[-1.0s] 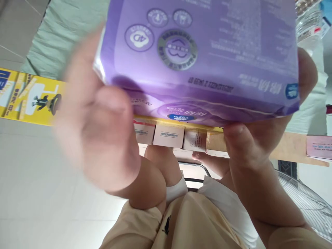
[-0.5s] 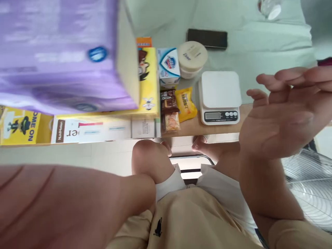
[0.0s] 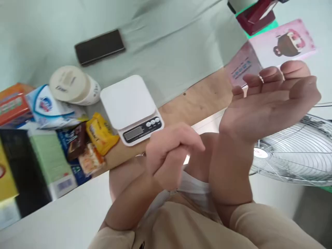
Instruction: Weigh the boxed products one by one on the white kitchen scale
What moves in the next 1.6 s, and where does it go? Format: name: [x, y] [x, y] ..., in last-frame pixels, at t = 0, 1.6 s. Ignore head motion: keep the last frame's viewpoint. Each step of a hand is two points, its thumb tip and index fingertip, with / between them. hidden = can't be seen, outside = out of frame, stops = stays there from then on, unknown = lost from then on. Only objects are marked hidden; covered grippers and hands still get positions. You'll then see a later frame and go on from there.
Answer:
pink cartoon girl box: [272, 54] [214, 60]
left hand: [181, 151]/[200, 166] [206, 102]/[194, 62]
right hand: [304, 82]/[276, 74] [274, 77]/[263, 56]

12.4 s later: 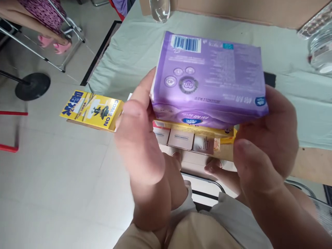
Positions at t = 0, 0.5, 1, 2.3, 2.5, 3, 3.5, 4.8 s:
purple tissue pack: [209, 80] hidden [311, 113] [315, 115] [317, 116] outside outside hidden

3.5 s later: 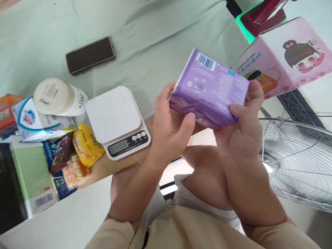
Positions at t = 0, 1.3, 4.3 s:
purple tissue pack: [210, 88] hidden [238, 40]
right hand: [226, 108]/[245, 86] [269, 98]/[315, 63] [277, 119]/outside

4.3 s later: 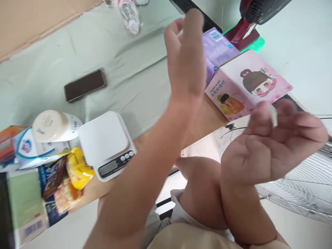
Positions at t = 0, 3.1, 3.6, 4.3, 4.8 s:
yellow cream puff snack box: hidden [96, 140] [93, 142] [140, 133] [191, 119]
right hand: [241, 142]/[290, 118] [120, 144]/[117, 127] [108, 147]/[114, 136] [174, 130]/[168, 120] unknown

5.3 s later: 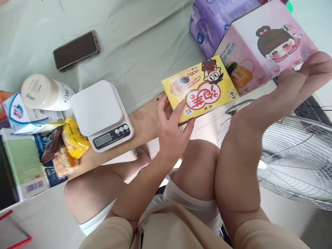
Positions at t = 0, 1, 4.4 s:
yellow cream puff snack box: [200, 90] [183, 101] [183, 101]
small yellow packet: [75, 138] [75, 138] [93, 117]
left hand: [193, 119]/[186, 101] [108, 153]/[113, 162] [57, 150]/[51, 121]
right hand: [283, 79]/[299, 68] [151, 127]/[154, 100] [79, 139]/[68, 126]

